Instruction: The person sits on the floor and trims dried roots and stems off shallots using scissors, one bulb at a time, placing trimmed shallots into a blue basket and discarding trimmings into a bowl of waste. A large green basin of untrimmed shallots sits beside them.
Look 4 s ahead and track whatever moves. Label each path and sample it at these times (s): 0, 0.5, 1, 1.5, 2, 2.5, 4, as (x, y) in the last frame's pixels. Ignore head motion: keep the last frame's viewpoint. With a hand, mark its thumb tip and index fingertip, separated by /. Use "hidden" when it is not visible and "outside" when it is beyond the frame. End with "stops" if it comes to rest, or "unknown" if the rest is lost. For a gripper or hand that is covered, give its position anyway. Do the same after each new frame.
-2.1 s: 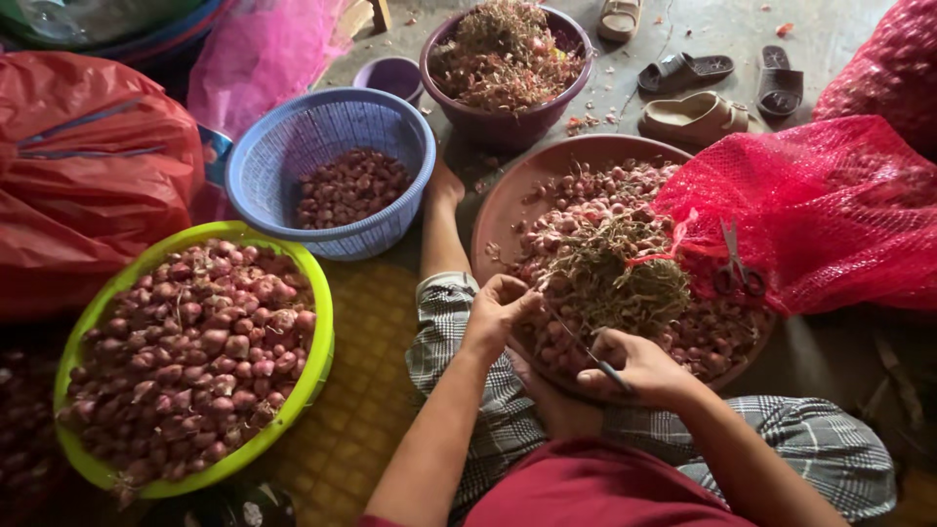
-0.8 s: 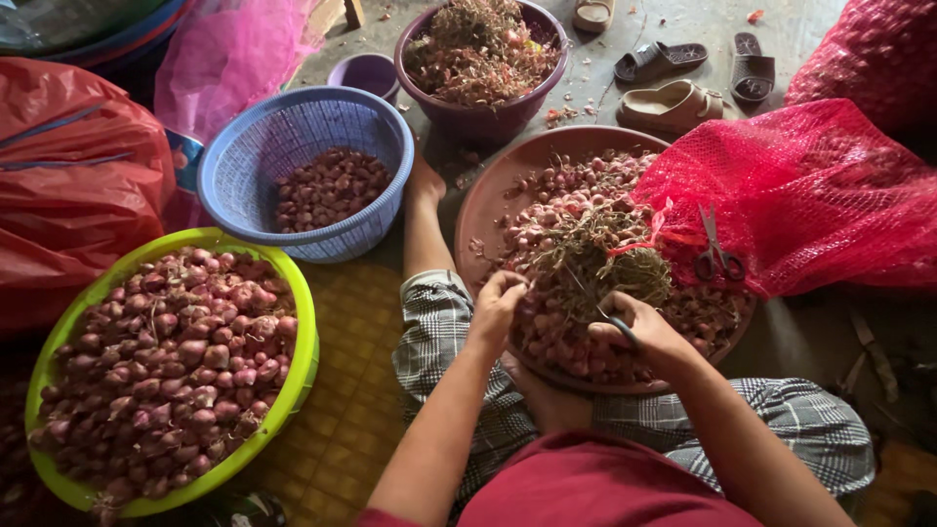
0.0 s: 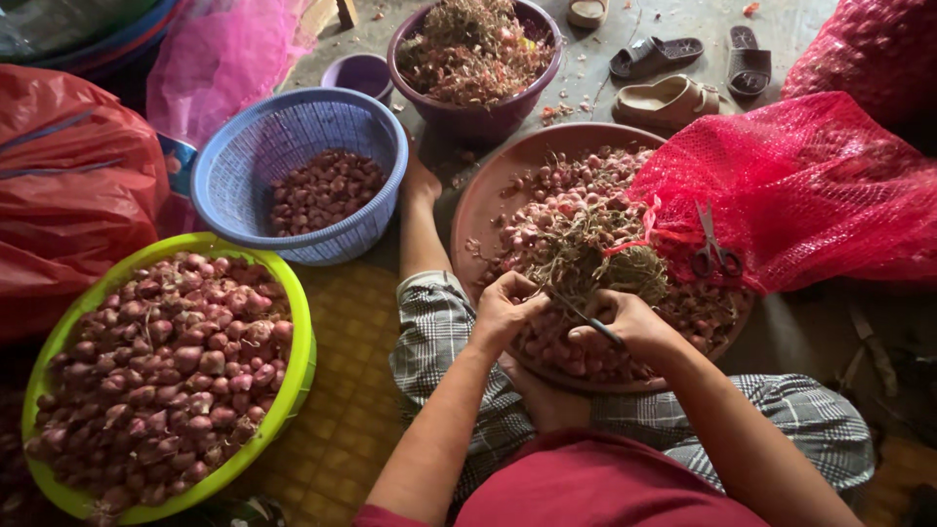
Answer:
black-handled scissors: (590, 321) (595, 332) (578, 335) (602, 334) (618, 340) (618, 334) (626, 322)
left hand: (547, 296)/(536, 294) (531, 305)/(526, 287) (543, 321)/(535, 318) (543, 298)/(541, 273) (539, 274)/(547, 288) (556, 283)/(557, 284) (555, 301)/(549, 282)
right hand: (574, 333)/(585, 324) (579, 348)/(586, 336) (567, 351)/(576, 340) (588, 350)/(591, 335) (609, 352)/(609, 345) (612, 347)/(609, 341) (617, 339)/(615, 325)

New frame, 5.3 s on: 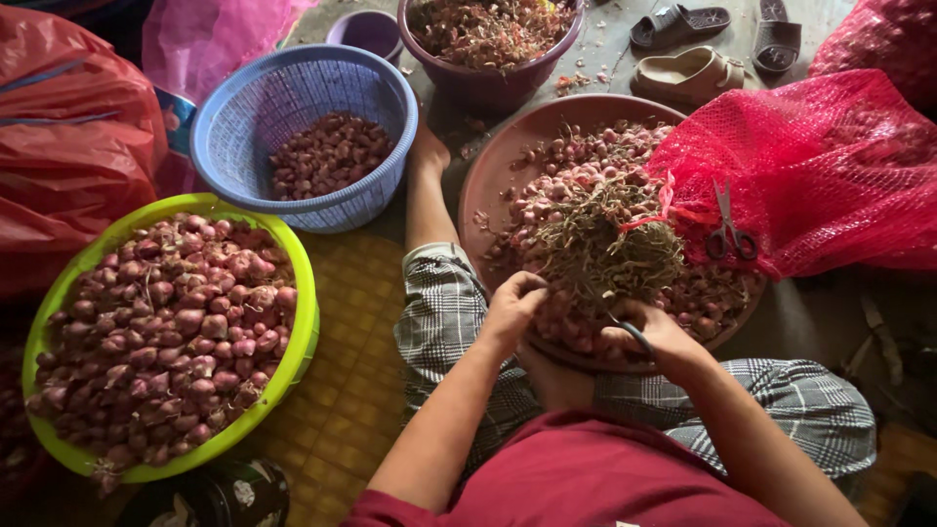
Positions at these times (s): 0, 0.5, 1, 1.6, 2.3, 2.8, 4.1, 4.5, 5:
black-handled scissors: (619, 324) (630, 343) (611, 332) (608, 345) (615, 324) (594, 324) (604, 328) (605, 314) (626, 331)
right hand: (604, 336)/(607, 329) (625, 357)/(629, 353) (597, 343)/(604, 336) (597, 356)/(597, 343) (595, 331)/(602, 323) (581, 335)/(581, 323) (591, 338)/(592, 325) (584, 323)/(593, 317) (613, 345)/(618, 338)

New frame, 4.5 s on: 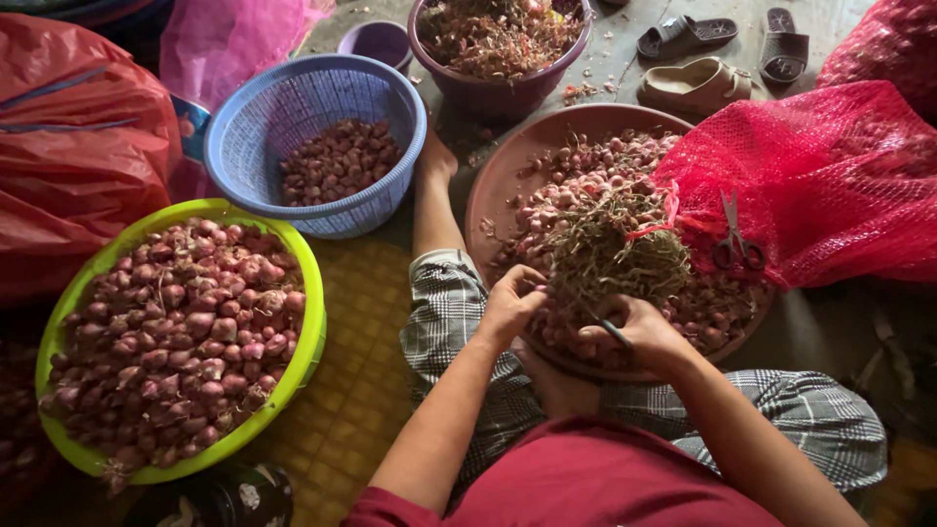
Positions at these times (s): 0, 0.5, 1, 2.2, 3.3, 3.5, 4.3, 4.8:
black-handled scissors: (603, 324) (624, 340) (633, 350) (629, 357) (625, 356) (628, 359) (624, 354) (651, 382)
shallot bunch tied with red string: (615, 250) (615, 250) (615, 250) (615, 250) (615, 250) (615, 250) (615, 250) (614, 279)
left hand: (546, 292)/(545, 283) (565, 301)/(556, 274) (566, 294)/(564, 287) (559, 312)/(559, 307) (571, 296)/(569, 284) (575, 291)/(573, 280) (554, 288)/(546, 305) (588, 359)/(567, 327)
right hand: (583, 332)/(592, 326) (612, 354)/(617, 347) (620, 363)/(627, 354) (605, 363)/(614, 354) (611, 363)/(616, 367) (613, 366)/(619, 372) (611, 368)/(615, 365) (641, 398)/(639, 385)

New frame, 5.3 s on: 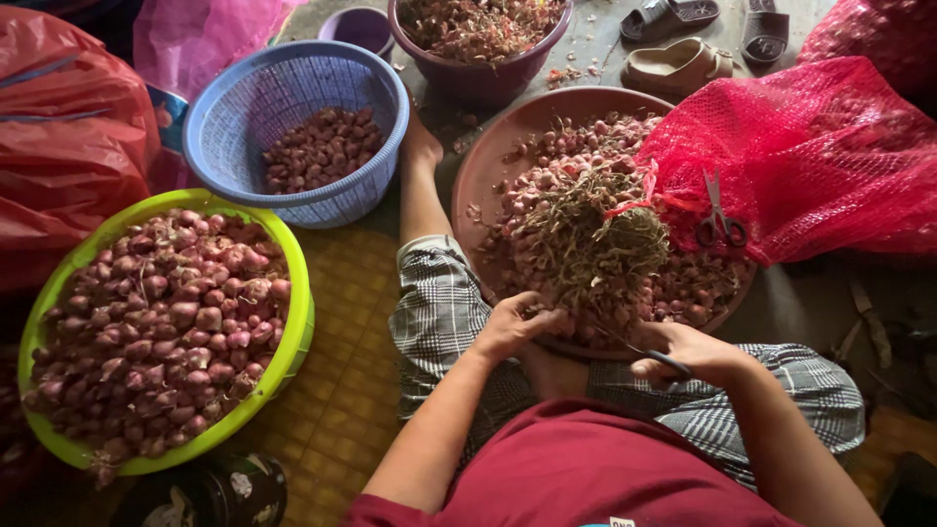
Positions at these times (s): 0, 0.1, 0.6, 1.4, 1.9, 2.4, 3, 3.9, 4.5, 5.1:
black-handled scissors: (643, 353) (625, 348) (594, 331) (604, 341) (615, 338) (615, 344) (590, 337) (619, 339) (611, 324) (612, 315)
left hand: (559, 313)/(557, 314) (565, 324)/(554, 313) (553, 311)/(547, 307) (530, 295)/(531, 303) (547, 297)/(543, 275) (552, 291)/(543, 285) (547, 312)/(540, 310) (561, 297)/(550, 294) (507, 221)/(495, 215) (538, 288)/(537, 269)
right hand: (633, 369)/(628, 354) (617, 363)/(616, 355) (580, 348)/(589, 335) (585, 358)/(595, 336) (597, 350)/(603, 327) (604, 361)/(606, 341) (578, 355)/(584, 337) (594, 346)/(594, 328) (587, 333)/(589, 317) (590, 327)/(593, 307)

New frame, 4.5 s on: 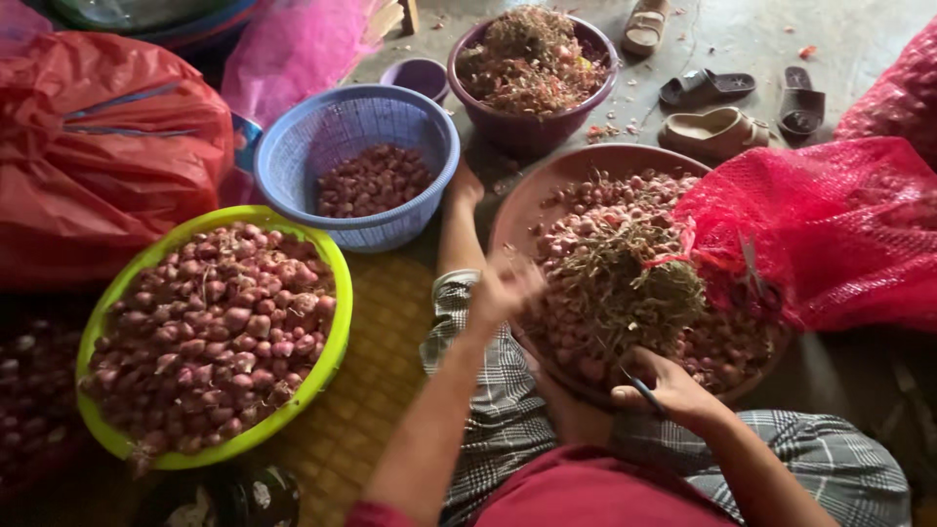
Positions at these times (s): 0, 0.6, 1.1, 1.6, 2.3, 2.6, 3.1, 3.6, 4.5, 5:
black-handled scissors: (637, 384) (639, 375) (637, 398) (678, 362) (723, 248) (739, 271) (751, 296) (704, 346) (638, 344) (667, 339)
shallot bunch tied with red string: (630, 287) (630, 287) (630, 287) (630, 287) (627, 265) (619, 285) (643, 287) (637, 284) stops
left hand: (542, 269)/(530, 262) (564, 337)/(564, 319) (576, 330)/(566, 326) (553, 322)/(564, 318) (654, 352)/(647, 310) (643, 392)/(643, 381) (603, 315)/(604, 280) (610, 309)/(620, 306) (621, 286)/(613, 287) (629, 305)/(627, 305)
right hand: (612, 390)/(614, 374) (616, 384)/(619, 364) (620, 406)/(612, 383) (646, 364)/(654, 346) (676, 284)/(682, 227) (678, 295)/(678, 244) (709, 320)/(742, 268) (679, 354)/(703, 311) (632, 352)/(626, 347) (645, 348)/(661, 315)

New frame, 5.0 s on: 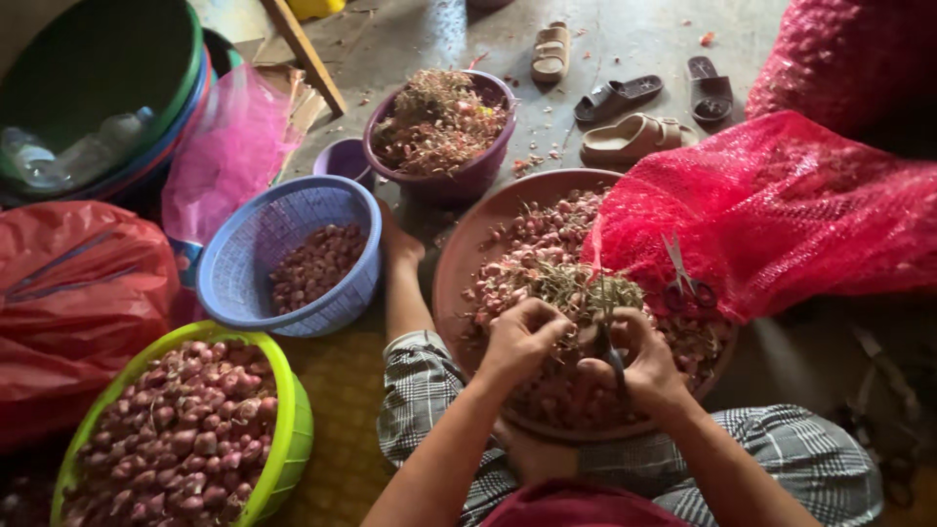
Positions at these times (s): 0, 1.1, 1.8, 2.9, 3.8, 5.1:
black-handled scissors: (609, 347) (621, 323) (590, 343) (589, 332) (592, 355) (606, 363)
left hand: (563, 321)/(564, 322) (534, 309)/(528, 290) (545, 308)/(531, 290) (536, 307)/(520, 293) (543, 334)/(535, 323) (513, 317)/(512, 320)
right hand: (588, 361)/(600, 323) (610, 342)/(619, 328) (577, 357)/(595, 353) (571, 342)/(586, 335) (587, 370)/(600, 365) (579, 369)/(593, 363)

